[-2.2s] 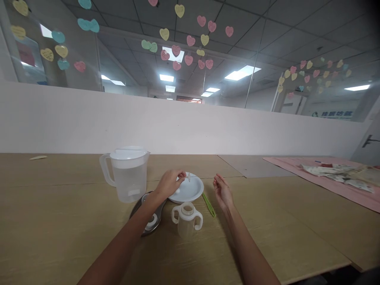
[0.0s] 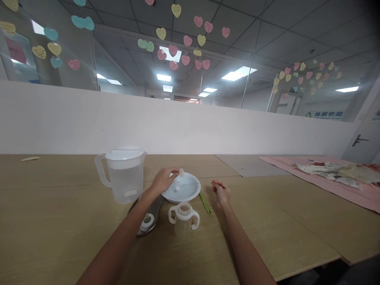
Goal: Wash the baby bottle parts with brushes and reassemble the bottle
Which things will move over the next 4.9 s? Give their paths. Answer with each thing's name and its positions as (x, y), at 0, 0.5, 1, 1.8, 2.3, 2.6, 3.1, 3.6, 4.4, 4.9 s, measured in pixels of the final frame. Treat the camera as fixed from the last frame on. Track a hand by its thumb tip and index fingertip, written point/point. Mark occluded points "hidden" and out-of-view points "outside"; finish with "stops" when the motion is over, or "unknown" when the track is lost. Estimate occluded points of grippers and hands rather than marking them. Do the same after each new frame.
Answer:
clear nipple with weighted straw: (180, 173) (177, 190) (176, 173) (194, 179) (194, 182) (189, 203) (185, 207) stops
white screw collar ring: (147, 222) (147, 222) (147, 222) (147, 222) (147, 222) (147, 222) (147, 222) (150, 210) (191, 188) (198, 188)
thin wire straw brush: (197, 184) (194, 186) hidden hidden hidden (190, 186) (186, 187) (186, 187) hidden hidden
left hand: (179, 174)/(182, 174) (176, 190)/(179, 192) (177, 175)/(179, 175) (194, 184)/(198, 182) (192, 189)/(197, 188) (186, 206)/(191, 206) unknown

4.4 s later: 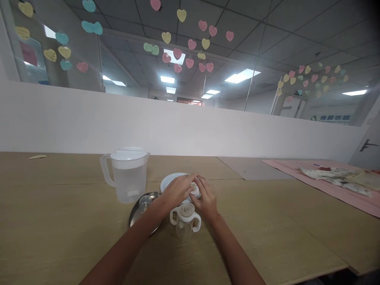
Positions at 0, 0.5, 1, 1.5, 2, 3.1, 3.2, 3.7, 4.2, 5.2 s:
clear nipple with weighted straw: (186, 209) (186, 209) (186, 209) (186, 208) (186, 194) stops
white screw collar ring: (194, 189) (201, 189) (215, 181) (208, 184) (198, 196) (187, 205) stops
right hand: (192, 192)/(194, 180) (199, 190)/(199, 180) (209, 182)/(215, 175) (203, 185)/(210, 177) (195, 200)/(198, 188) (179, 211)/(188, 186) (180, 211)/(189, 185) stops

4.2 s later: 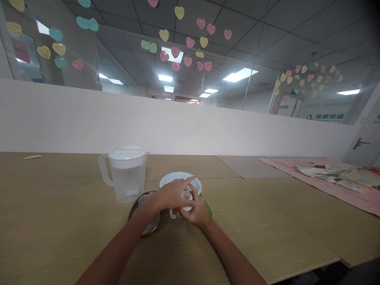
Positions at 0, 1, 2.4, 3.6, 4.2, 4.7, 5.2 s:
left hand: (192, 205)/(196, 178) (189, 206)/(191, 178) (190, 203)/(189, 177) (171, 189)/(177, 172) (160, 180)/(164, 163) (157, 179)/(162, 164) (165, 185)/(170, 168)

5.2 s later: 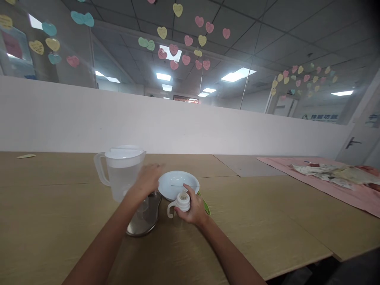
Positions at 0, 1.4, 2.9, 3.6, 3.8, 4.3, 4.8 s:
clear baby bottle with white handles: (180, 212) (179, 214) (177, 213) (178, 214) (178, 213) (177, 210) (168, 211)
white screw collar ring: (183, 201) (182, 202) (182, 200) (183, 201) (182, 201) (170, 200) (166, 199)
clear dome bottle cap: (143, 205) (180, 189) (183, 191) (183, 193) (184, 193) (167, 193) (165, 190)
left hand: (163, 184)/(168, 167) (181, 207)/(192, 179) (182, 195)/(189, 181) (180, 198)/(192, 183) (181, 198)/(192, 186) (163, 200)/(174, 184) (162, 196)/(174, 179)
right hand: (176, 209)/(184, 185) (175, 208)/(184, 185) (178, 202)/(185, 185) (178, 201)/(185, 185) (182, 202)/(186, 185) (191, 197)/(184, 199) (193, 196)/(186, 198)

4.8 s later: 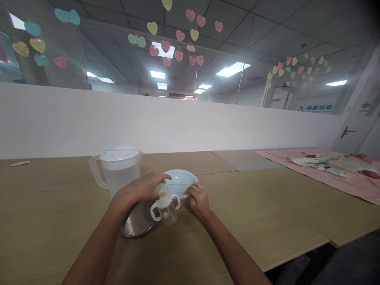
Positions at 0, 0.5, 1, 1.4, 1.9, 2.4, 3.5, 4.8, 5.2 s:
clear baby bottle with white handles: (167, 211) (174, 208) (176, 210) stops
clear nipple with weighted straw: hidden hidden hidden hidden hidden hidden hidden (189, 165) (179, 188)
white screw collar ring: (164, 199) (177, 200) (180, 200) (181, 202) (182, 200) (182, 200) (180, 198) (168, 175) (172, 172)
clear dome bottle cap: (161, 191) (176, 190) (179, 191) (181, 193) (182, 190) (181, 191) (179, 185) (166, 167) (165, 169)
left hand: (159, 196)/(171, 179) (176, 197)/(186, 180) (177, 197)/(189, 183) (185, 193)/(184, 177) (188, 191)/(186, 174) (181, 195)/(188, 175) (185, 185)/(183, 173) (171, 170)/(171, 161) (169, 175)/(171, 163)
right hand: (192, 194)/(185, 197) (175, 209)/(183, 183) (172, 206)/(184, 182) (173, 205)/(184, 183) (174, 203)/(183, 183) (175, 202)/(180, 191) (172, 204)/(180, 184) (186, 164)/(187, 163) (183, 191)/(178, 184)

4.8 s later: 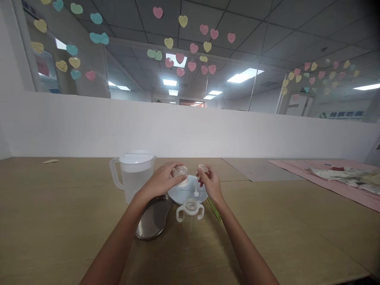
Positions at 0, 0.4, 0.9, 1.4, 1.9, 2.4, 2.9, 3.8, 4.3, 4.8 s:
clear nipple with weighted straw: (202, 171) (191, 193) stops
white screw collar ring: (182, 180) (186, 177) (193, 181) (197, 183) (206, 178) (196, 184) (202, 187) (200, 194) stops
clear dome bottle cap: (180, 172) (179, 173) (186, 181) (189, 182) (183, 188) (187, 183) (186, 186) (185, 191) (185, 191) hidden
left hand: (186, 175)/(185, 166) (183, 180)/(185, 167) (188, 186)/(192, 174) (197, 187)/(200, 176) (182, 190)/(184, 177) (194, 187)/(194, 177) (198, 183)/(202, 183) (154, 158)/(152, 152) unknown
right hand: (200, 170)/(200, 168) (194, 196)/(189, 189) (196, 180)/(192, 182) (200, 178)/(195, 180) (211, 175)/(208, 177) (200, 181)/(199, 182) (205, 182)/(196, 181) (198, 192)/(197, 194) (202, 188)/(200, 191) (217, 183)/(214, 186)

